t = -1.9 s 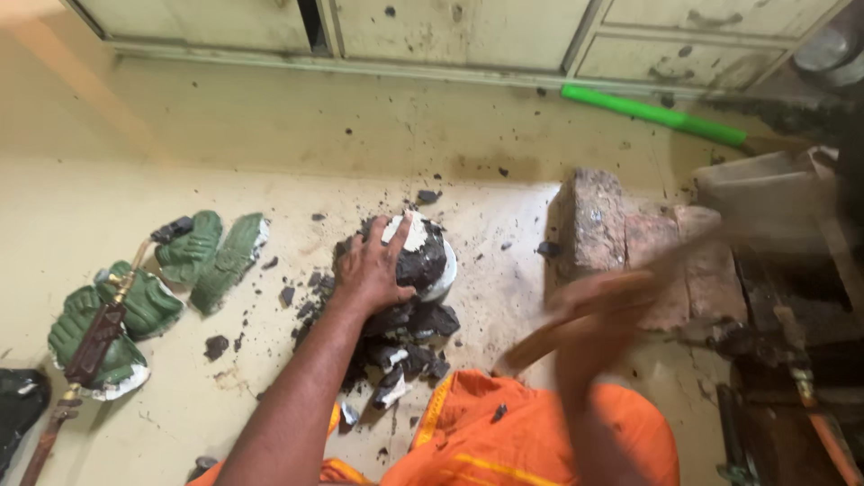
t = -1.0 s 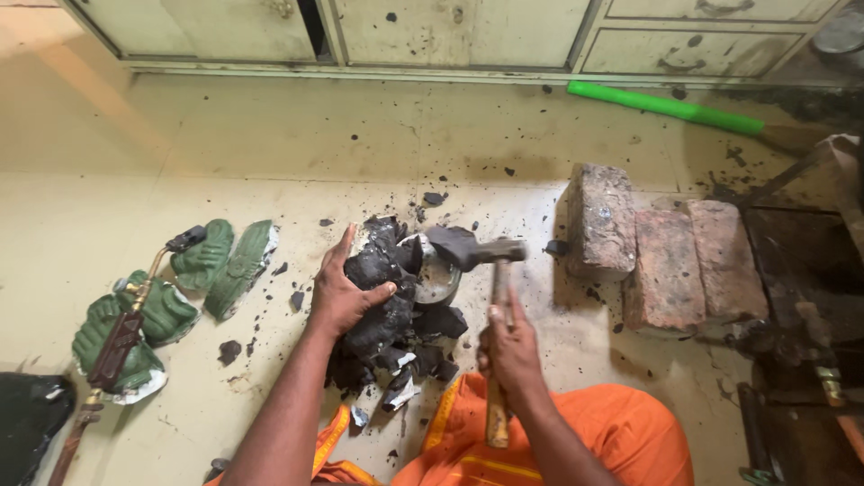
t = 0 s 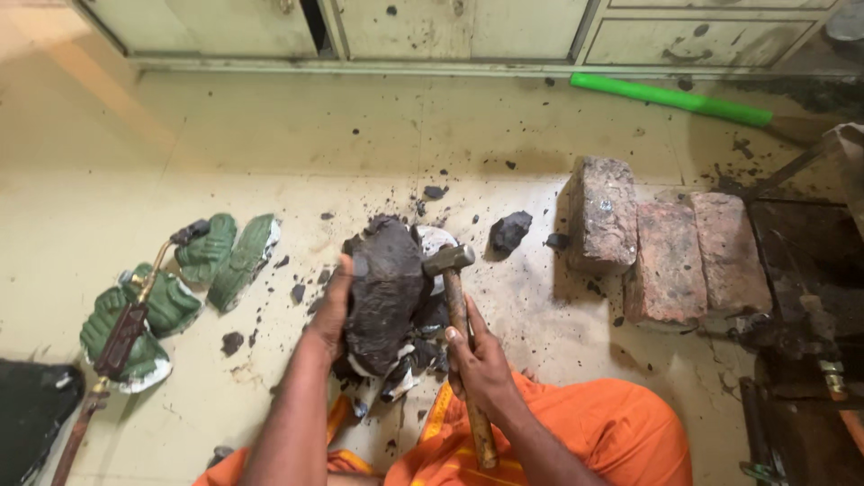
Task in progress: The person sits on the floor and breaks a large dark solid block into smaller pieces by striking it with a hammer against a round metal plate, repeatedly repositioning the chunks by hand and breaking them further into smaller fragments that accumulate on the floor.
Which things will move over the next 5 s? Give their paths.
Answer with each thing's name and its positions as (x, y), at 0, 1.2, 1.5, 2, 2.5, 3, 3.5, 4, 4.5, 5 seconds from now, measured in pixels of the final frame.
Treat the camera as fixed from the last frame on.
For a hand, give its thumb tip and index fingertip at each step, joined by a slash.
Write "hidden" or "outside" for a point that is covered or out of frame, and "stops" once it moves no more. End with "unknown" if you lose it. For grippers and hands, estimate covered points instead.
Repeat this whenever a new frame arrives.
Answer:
hammer with wooden handle: (460, 324) (491, 315) (503, 306) (636, 217) (664, 197) (651, 215) (569, 243) (491, 299) (540, 229) (677, 197)
large dark block: (382, 294) (376, 296) (398, 288) (401, 284) (398, 280) (399, 278) (396, 281) (390, 284) stops
left hand: (341, 255)/(373, 258) (387, 281)/(365, 246) (405, 278)/(398, 236) (416, 268)/(403, 237) (412, 269)/(404, 234) (410, 270)/(405, 236) (408, 269)/(401, 236) stops
right hand: (456, 331)/(469, 294) (481, 321)/(495, 290) (491, 321)/(511, 280) (577, 289)/(606, 236) (583, 274)/(615, 228) (556, 287)/(569, 246) (540, 275)/(552, 243) (485, 321)/(501, 274) (524, 291)/(558, 237) (581, 283)/(596, 250)

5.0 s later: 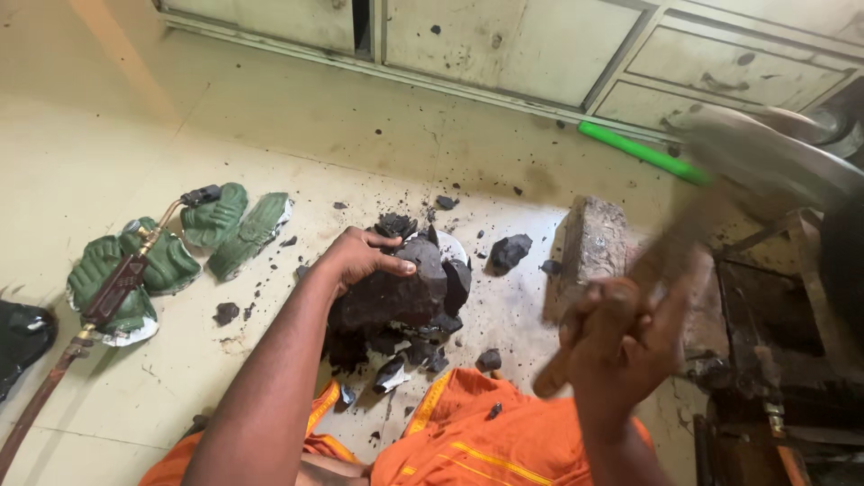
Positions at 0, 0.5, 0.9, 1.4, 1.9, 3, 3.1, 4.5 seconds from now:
hammer with wooden handle: (675, 243) (587, 258) (630, 228) (632, 244) (559, 270) (464, 332) (462, 333) (522, 291)
large dark block: (389, 286) (385, 289) (383, 291) (380, 290) (372, 298) (389, 269) (398, 266) (413, 261)
left hand: (408, 276)/(400, 243) (401, 279)/(395, 247) (401, 280)/(394, 245) (397, 283)/(392, 247) (386, 291)/(377, 251) (362, 236)/(361, 239) (377, 227)/(366, 236) (407, 240)/(367, 254)
right hand: (580, 305)/(597, 278) (532, 316)/(568, 272) (554, 306)/(581, 267) (524, 300)/(560, 261) (538, 306)/(564, 256) (458, 343)/(463, 314) (457, 342)/(460, 315) (495, 328)/(529, 281)

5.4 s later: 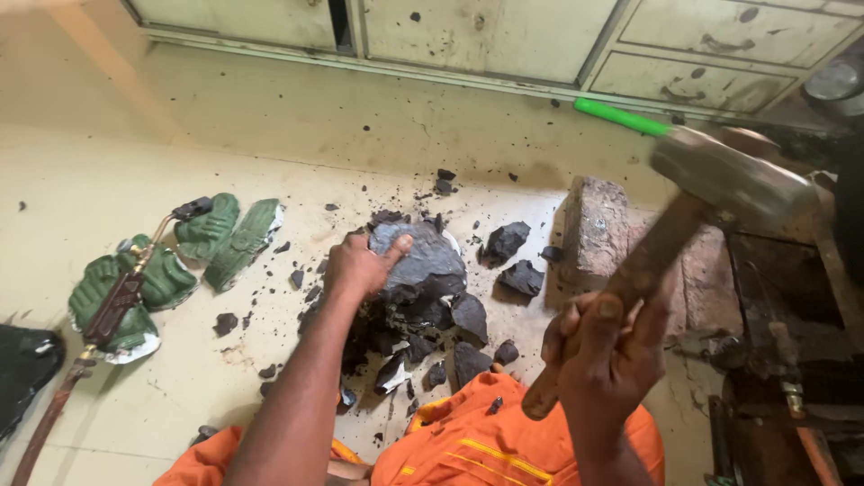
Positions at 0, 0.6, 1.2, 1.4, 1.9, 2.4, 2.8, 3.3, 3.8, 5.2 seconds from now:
hammer with wooden handle: (652, 257) (478, 314) (501, 292) (604, 225) (522, 272) (504, 265) (641, 203) (623, 215) (601, 218) (490, 303)
large dark block: (416, 263) (406, 252) (405, 251) (406, 250) (404, 250) (391, 248) (409, 260) (409, 256) (408, 251) (403, 245)
left hand: (409, 237)/(363, 245) (402, 232)/(358, 242) (398, 226)/(349, 236) (397, 231)/(351, 237) (394, 228)/(348, 237) (387, 228)/(351, 246) (392, 224)/(361, 245) (392, 223)/(365, 243) (388, 220)/(370, 251) (387, 217)/(362, 239)
right hand: (575, 315)/(592, 278) (488, 316)/(501, 278) (496, 306)/(500, 271) (529, 293)/(552, 244) (508, 306)/(537, 253) (497, 291)/(512, 244) (525, 286)/(505, 285) (584, 291)/(602, 237) (568, 282)/(563, 233) (485, 309)/(489, 283)

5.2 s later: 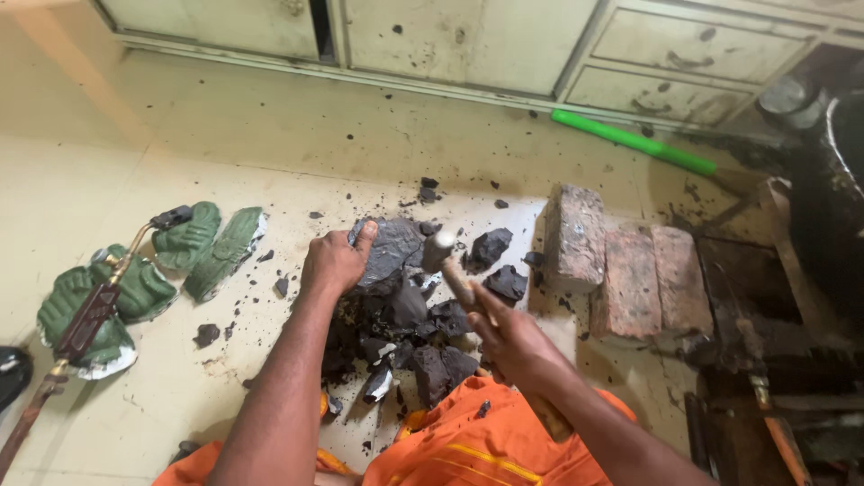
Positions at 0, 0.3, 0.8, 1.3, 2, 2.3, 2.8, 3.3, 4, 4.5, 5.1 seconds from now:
hammer with wooden handle: (475, 308) (465, 307) (466, 343) (486, 353) (488, 340) (464, 321) (477, 308) (449, 301) (463, 318) (461, 315) (490, 278)
large dark block: (387, 252) (381, 254) (369, 256) (390, 269) (402, 269) (399, 266) (399, 263) (396, 269) (402, 263) stops
left hand: (371, 225)/(346, 247) (372, 224)/(346, 248) (353, 236)/(343, 263) (349, 248)/(345, 248) (393, 270)/(376, 244) (391, 266)/(376, 242) (371, 256)/(368, 240) (421, 310)/(361, 250) (430, 304)/(364, 246) (427, 309)/(365, 251) (423, 310)/(364, 252)
right hand: (470, 314)/(473, 289) (466, 316)/(470, 275) (460, 343)/(454, 318) (478, 360)/(484, 326) (478, 340)/(482, 304) (469, 338)/(477, 296) (468, 318)/(473, 283) (443, 313)/(449, 278) (465, 318)/(462, 284) (457, 323)/(455, 291) (495, 307)/(495, 273)

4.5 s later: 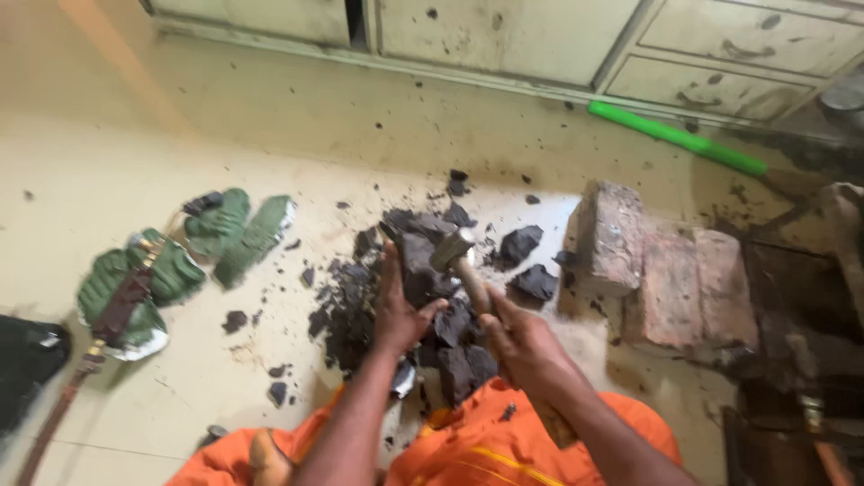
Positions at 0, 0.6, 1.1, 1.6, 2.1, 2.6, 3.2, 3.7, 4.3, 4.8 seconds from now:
hammer with wooden handle: (487, 313) (519, 277) (532, 271) (523, 352) (532, 363) (534, 368) (529, 371) (528, 363) (526, 370) (522, 368)
large dark block: (423, 259) (429, 260) (424, 255) (448, 256) (452, 251) (427, 254) (433, 254) (435, 258) (430, 273) (412, 252)
dark chunk with white patch: hidden hidden hidden (452, 222) (505, 183) stops
left hand: (450, 304)/(390, 243) (447, 305)/(389, 243) (447, 302)/(393, 244) (469, 284)/(421, 225) (479, 270)/(430, 224) (458, 268)/(397, 237) (446, 276)/(415, 222) (440, 282)/(427, 237) (471, 255)/(434, 205) (419, 241)/(391, 226)
right hand: (483, 321)/(482, 288) (524, 308)/(525, 272) (529, 296)/(529, 260) (520, 353)/(521, 320) (530, 369)/(532, 340) (522, 371)/(535, 341) (514, 379)/(527, 345) (514, 379)/(531, 343) (511, 380)/(529, 344) (505, 379)/(523, 344)

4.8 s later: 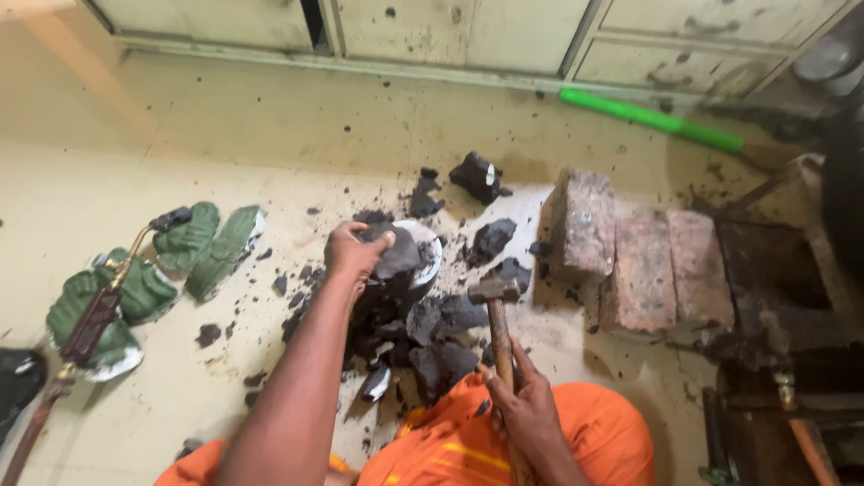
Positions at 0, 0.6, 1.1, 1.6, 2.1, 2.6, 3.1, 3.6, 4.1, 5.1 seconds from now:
hammer with wooden handle: (505, 362) (511, 349) (481, 305) (490, 297) (523, 307) (490, 295) (487, 288) (523, 275) (523, 285) (518, 307)
large dark block: (391, 252) (418, 253) (418, 248) (429, 260) (423, 249) (425, 254) (423, 255) (426, 256) (424, 252) (417, 255)
left hand: (396, 241)/(369, 228) (410, 229)/(395, 218) (398, 214)/(407, 214) (401, 222)/(411, 223) (394, 223)/(407, 226) (398, 226)/(418, 227) (376, 230)/(406, 230) (379, 226)/(408, 228) (375, 226)/(407, 228) (372, 226)/(389, 227)
right hand: (487, 374)/(506, 337) (500, 365)/(512, 325) (487, 338)/(484, 282) (502, 321)/(499, 274) (524, 324)/(521, 285) (498, 321)/(494, 271) (497, 327)/(496, 280) (519, 330)/(520, 276) (506, 322)/(507, 275) (514, 330)/(523, 280)

